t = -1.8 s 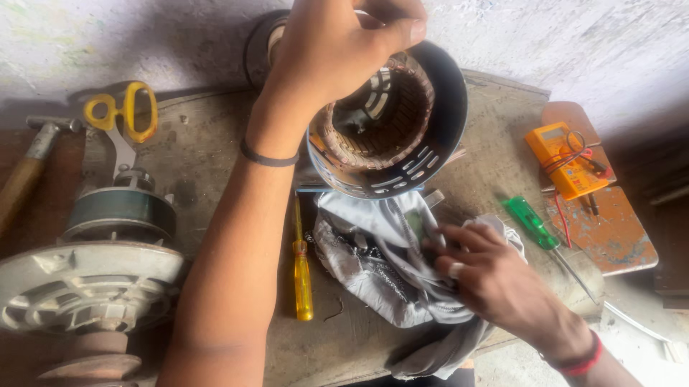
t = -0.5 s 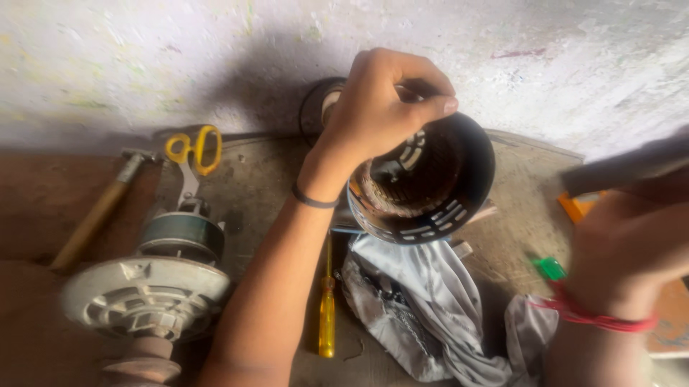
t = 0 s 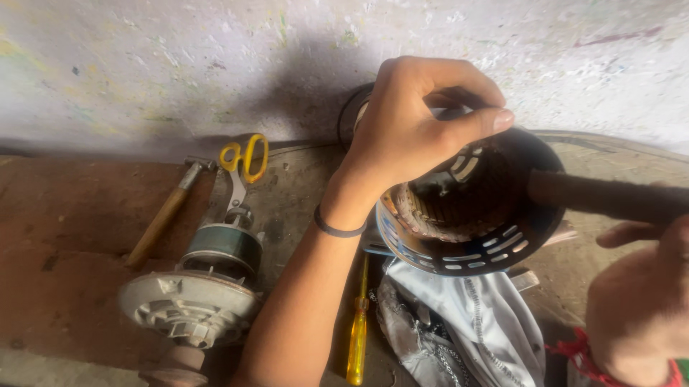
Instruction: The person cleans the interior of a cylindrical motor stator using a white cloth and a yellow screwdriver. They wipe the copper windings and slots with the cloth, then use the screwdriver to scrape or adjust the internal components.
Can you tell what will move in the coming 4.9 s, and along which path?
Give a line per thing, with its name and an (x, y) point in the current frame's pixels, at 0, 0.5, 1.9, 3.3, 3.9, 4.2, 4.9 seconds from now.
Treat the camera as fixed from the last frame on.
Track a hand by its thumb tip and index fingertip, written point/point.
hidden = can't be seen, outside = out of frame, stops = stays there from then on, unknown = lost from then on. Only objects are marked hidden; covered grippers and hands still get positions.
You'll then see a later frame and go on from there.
cylindrical motor stator housing: (469, 193) (485, 193) (487, 194) (481, 195) (482, 192) stops
dark green sandpaper strip: (603, 196) (406, 231) hidden hidden hidden hidden hidden
right hand: (626, 215)/(640, 210) (425, 272)/(438, 257) (379, 299)/(407, 174) (394, 315)/(401, 230) (405, 325)/(393, 233) (405, 325)/(401, 234) (411, 314)/(407, 233)

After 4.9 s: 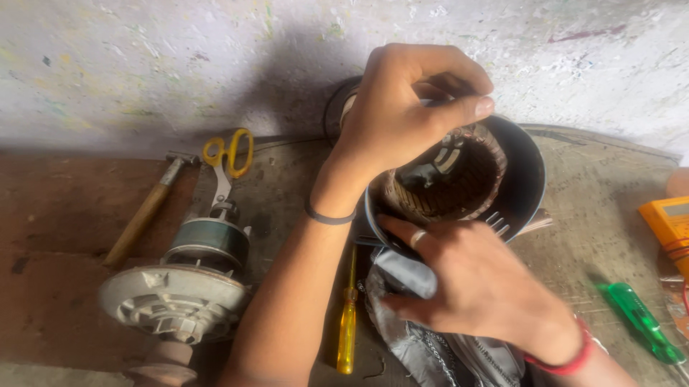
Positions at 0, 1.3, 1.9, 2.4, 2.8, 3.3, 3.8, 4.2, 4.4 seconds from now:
cylindrical motor stator housing: (456, 175) (451, 181) (453, 184) (467, 181) (472, 183) stops
dark green sandpaper strip: hidden hidden (472, 261) (491, 241) (506, 224) (525, 204) hidden hidden hidden
left hand: (485, 106)/(484, 95) (484, 102)/(485, 95) (485, 106)/(485, 97) (495, 98)/(490, 100) (509, 90)/(501, 91) (513, 89)/(503, 84) (512, 85)/(505, 83) stops
right hand: (393, 299)/(387, 221) (397, 330)/(434, 232) (372, 331)/(386, 237) (426, 317)/(444, 246) (451, 316)/(489, 233) (429, 315)/(472, 221) (438, 311)/(480, 228) (439, 307)/(488, 226) (447, 302)/(486, 227)

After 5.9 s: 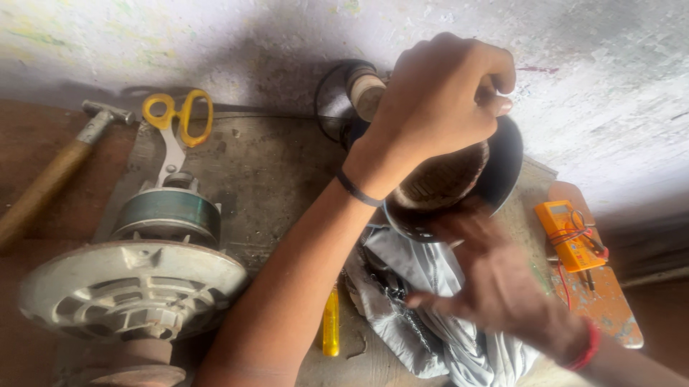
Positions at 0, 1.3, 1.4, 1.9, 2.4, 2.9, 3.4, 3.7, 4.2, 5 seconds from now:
dark green sandpaper strip: hidden hidden hidden hidden (493, 181) (496, 177) (499, 173) (495, 182) (487, 199) (491, 198)
right hand: (405, 298)/(427, 208) (422, 272)/(462, 208) (409, 293)/(432, 217) (407, 298)/(434, 212) (422, 265)/(458, 199) (404, 291)/(420, 206) (421, 266)/(462, 195) (403, 288)/(426, 211) (402, 290)/(460, 205) (419, 258)/(451, 218)

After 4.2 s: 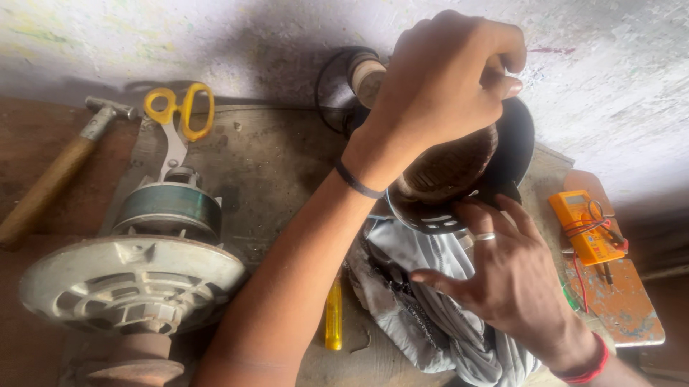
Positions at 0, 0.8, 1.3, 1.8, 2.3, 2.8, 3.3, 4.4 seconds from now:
white cloth: (431, 306) (431, 306) (431, 306) (431, 306) (431, 306) (439, 296) (472, 286) (455, 294)
dark green sandpaper strip: (497, 193) (500, 192) (468, 206) (433, 220) (484, 224) (548, 265) stops
right hand: (409, 288)/(469, 199) (426, 255)/(460, 213) (391, 292)/(457, 213) (364, 316)/(424, 221) (463, 245)/(467, 233) (585, 251)/(604, 248) (522, 244)/(530, 232) (415, 268)/(418, 237)

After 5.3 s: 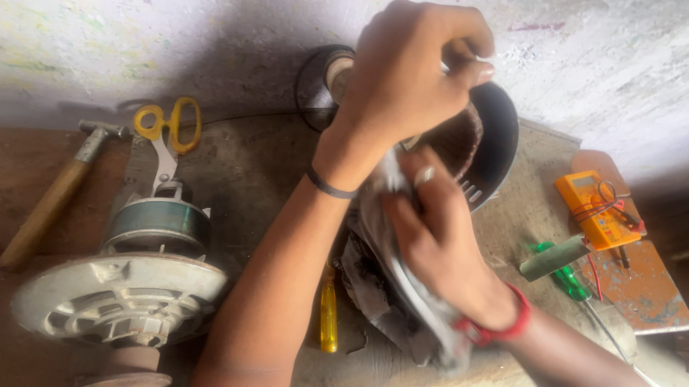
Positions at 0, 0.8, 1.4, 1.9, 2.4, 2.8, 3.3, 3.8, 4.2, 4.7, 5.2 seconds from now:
cylindrical motor stator housing: (448, 148) (452, 143) (446, 144) (438, 150) (447, 155) (462, 149) (459, 151) (455, 163) (468, 178) (454, 187) (452, 174)
white cloth: (396, 269) (429, 291) (414, 278) (414, 296) (500, 224) (494, 226) (489, 241) (499, 261) (491, 267) (637, 301) (442, 308)
left hand: (489, 56)/(490, 56) (489, 57)/(488, 52) (486, 59)/(486, 56) (482, 60)/(482, 56) (489, 74)/(486, 59) (495, 75)/(490, 63) (494, 72)/(488, 58) (510, 98)/(495, 84) (513, 123)/(497, 97) (439, 137)/(435, 121) (428, 130)/(427, 116)
right hand: (399, 207)/(382, 192) (399, 205)/(395, 205) (394, 205)/(386, 212) (411, 245)/(397, 207) (571, 119)/(568, 115) (531, 119)/(527, 126) (508, 119)/(507, 113) (506, 107)/(498, 98) (517, 104)/(511, 102) (586, 202)/(600, 182) (399, 197)/(403, 157)

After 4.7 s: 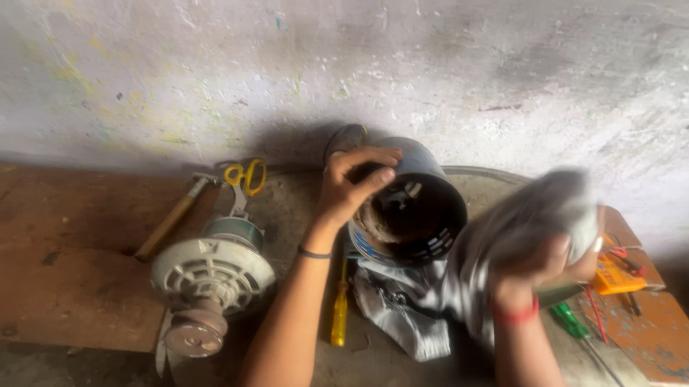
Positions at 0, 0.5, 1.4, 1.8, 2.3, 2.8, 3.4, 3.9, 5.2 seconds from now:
white cloth: (490, 258) (393, 271) (398, 296) (404, 312) (399, 277) (402, 299) (414, 308) (415, 309) (405, 301)
left hand: (394, 174)/(396, 165) (391, 171)/(394, 163) (393, 171)/(396, 164) (392, 170)/(395, 165) (387, 168)/(390, 162) (380, 163)/(393, 159) (375, 165)/(393, 158) stops
right hand: (513, 218)/(527, 205) (384, 215)/(386, 190) (403, 253)/(407, 237) (391, 250)/(392, 252) (405, 207)/(398, 210) (396, 211)/(397, 178) (404, 192)/(402, 182) (390, 203)/(387, 197) (398, 202)/(401, 194)

